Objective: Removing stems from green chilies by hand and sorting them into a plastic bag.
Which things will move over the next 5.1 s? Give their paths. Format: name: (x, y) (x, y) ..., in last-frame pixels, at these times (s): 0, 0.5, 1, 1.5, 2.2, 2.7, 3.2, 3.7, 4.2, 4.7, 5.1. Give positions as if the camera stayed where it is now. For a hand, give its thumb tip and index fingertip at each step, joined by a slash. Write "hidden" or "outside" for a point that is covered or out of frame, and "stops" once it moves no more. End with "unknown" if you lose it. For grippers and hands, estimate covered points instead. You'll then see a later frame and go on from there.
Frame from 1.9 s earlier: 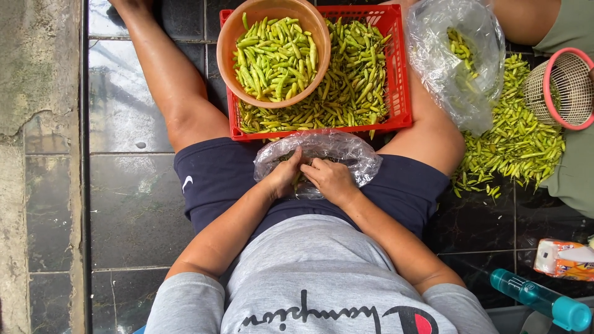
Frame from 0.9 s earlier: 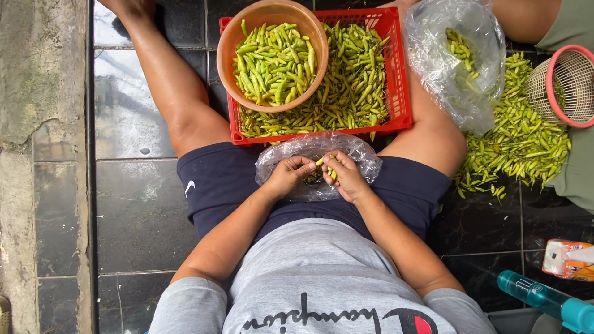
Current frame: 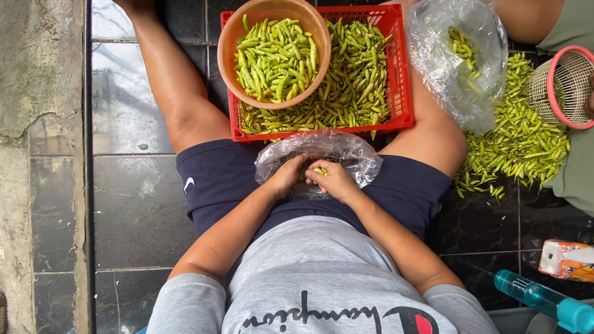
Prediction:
handful of green chilies: (320, 171) (327, 162) (324, 167) (327, 171) (322, 169) (327, 165) (329, 164) (328, 166) (333, 170) (321, 171) (326, 169)
left hand: (308, 155)/(320, 155) (314, 162)/(316, 162) (316, 167)/(319, 167) (303, 148)/(315, 151) (305, 148)/(323, 159) (318, 159)/(320, 154) (312, 156)/(312, 158) (310, 154)/(309, 163) (299, 142)/(312, 156) (307, 146)/(320, 156) (304, 147)/(317, 153)
right hand: (306, 173)/(308, 171) (326, 155)/(328, 154) (329, 152)/(323, 157) (325, 159)/(328, 164) (308, 174)/(311, 171) (314, 169)/(314, 165) (315, 164)/(317, 158) (319, 159)/(317, 159) (338, 150)/(326, 160) (307, 176)/(309, 169) (313, 172)/(313, 165)

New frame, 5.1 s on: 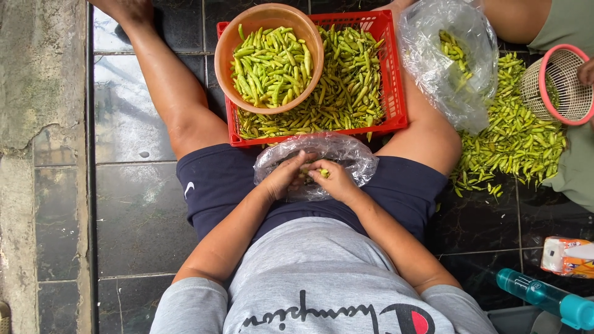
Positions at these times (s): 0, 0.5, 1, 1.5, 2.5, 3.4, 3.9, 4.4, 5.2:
handful of green chilies: (323, 173) (326, 165) (327, 173) (327, 176) hidden (308, 162) (314, 170) (322, 173) hidden
left hand: (301, 151)/(313, 156) (307, 160)/(305, 162) (305, 160)/(305, 163) (304, 156)/(304, 162) (284, 141)/(310, 147) (306, 163)/(306, 168) (310, 175)/(310, 178) (309, 173)/(310, 175) (308, 172)/(308, 169)
right hand: (310, 175)/(310, 169) (319, 163)/(320, 159) (318, 162)/(317, 163) (320, 161)/(315, 166) (290, 187)/(298, 170) (318, 162)/(314, 154) (317, 161)/(311, 163) (319, 156)/(316, 166) (313, 114)/(325, 91)

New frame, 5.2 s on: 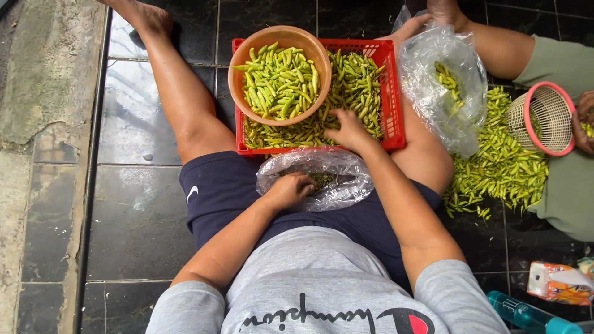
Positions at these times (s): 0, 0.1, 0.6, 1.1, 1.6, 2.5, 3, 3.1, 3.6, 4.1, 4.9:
handful of green chilies: hidden hidden hidden hidden (367, 102) (358, 111) (352, 116) (346, 131) (303, 191) stops
left hand: (312, 188)/(312, 186) (312, 189)/(312, 186) (313, 189)/(312, 186) (311, 187)/(313, 174) (337, 145)/(340, 135) (360, 80)/(370, 86) (357, 98)/(358, 107) (353, 112)/(355, 122) (310, 188)/(304, 193) (309, 197)/(308, 196) (311, 206)/(310, 202)
right hand: (319, 134)/(330, 113) (310, 144)/(324, 107) (300, 145)/(320, 111) (321, 130)/(330, 115) (362, 100)/(365, 94) (355, 88)/(358, 85) (404, 83)/(378, 76) (385, 96)/(374, 93) (317, 187)/(317, 178) (323, 183)/(325, 179) (322, 186)/(321, 182)

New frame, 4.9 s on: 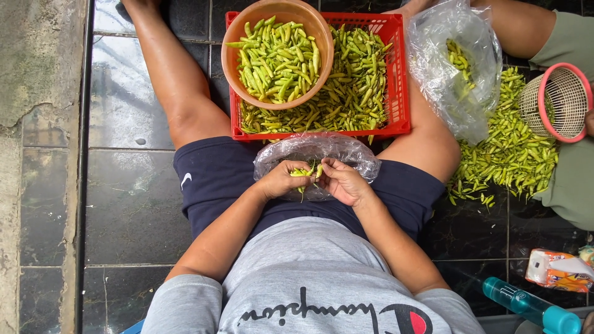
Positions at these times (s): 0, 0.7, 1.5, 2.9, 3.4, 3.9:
left hand: (313, 183)/(312, 179) (315, 179)/(313, 174) (311, 169)/(310, 166) (313, 167)/(312, 164) (311, 165)/(311, 165) (317, 181)/(315, 178)
right hand: (324, 164)/(323, 160) (313, 164)/(314, 160) (313, 171)/(314, 166) (319, 167)/(317, 166) (328, 161)/(324, 163) (314, 169)/(315, 167)

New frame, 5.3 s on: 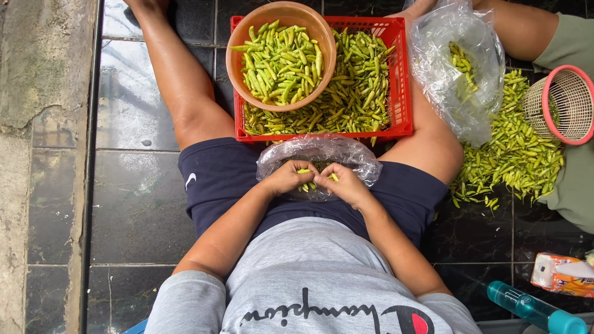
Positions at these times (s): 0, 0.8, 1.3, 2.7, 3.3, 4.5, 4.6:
handful of green chilies: (306, 178) (300, 167) (295, 165) (297, 166) (300, 172) (300, 180) (303, 176)
left hand: (316, 177)/(317, 177) (312, 163)/(309, 161) (307, 156)/(306, 157) (308, 161)/(304, 163) (312, 165)/(310, 168) (300, 149)/(313, 169) (304, 153)/(312, 172)
right hand: (316, 180)/(322, 177) (314, 169)/(315, 174) (302, 166)/(304, 171) (319, 163)/(318, 164) (316, 169)/(315, 164) (306, 174)/(305, 168) (310, 168)/(309, 160)

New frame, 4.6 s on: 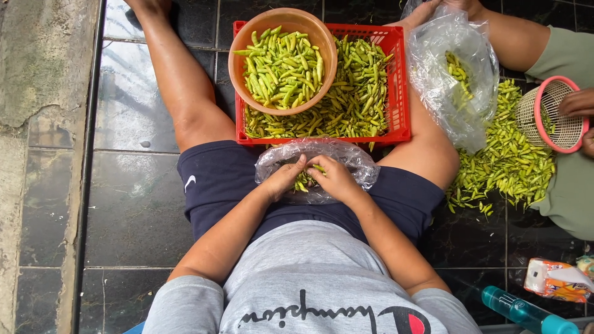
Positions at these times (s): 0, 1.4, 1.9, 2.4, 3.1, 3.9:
left hand: (304, 157)/(311, 176) (304, 156)/(306, 155) (303, 157)/(305, 156) (306, 156)/(309, 161) (314, 177)/(312, 174) (313, 178)/(313, 175)
right hand: (310, 173)/(309, 165) (304, 171)/(305, 173) (304, 175)/(307, 172) (325, 169)/(322, 169) (320, 180)/(320, 175) (321, 179)/(320, 173)

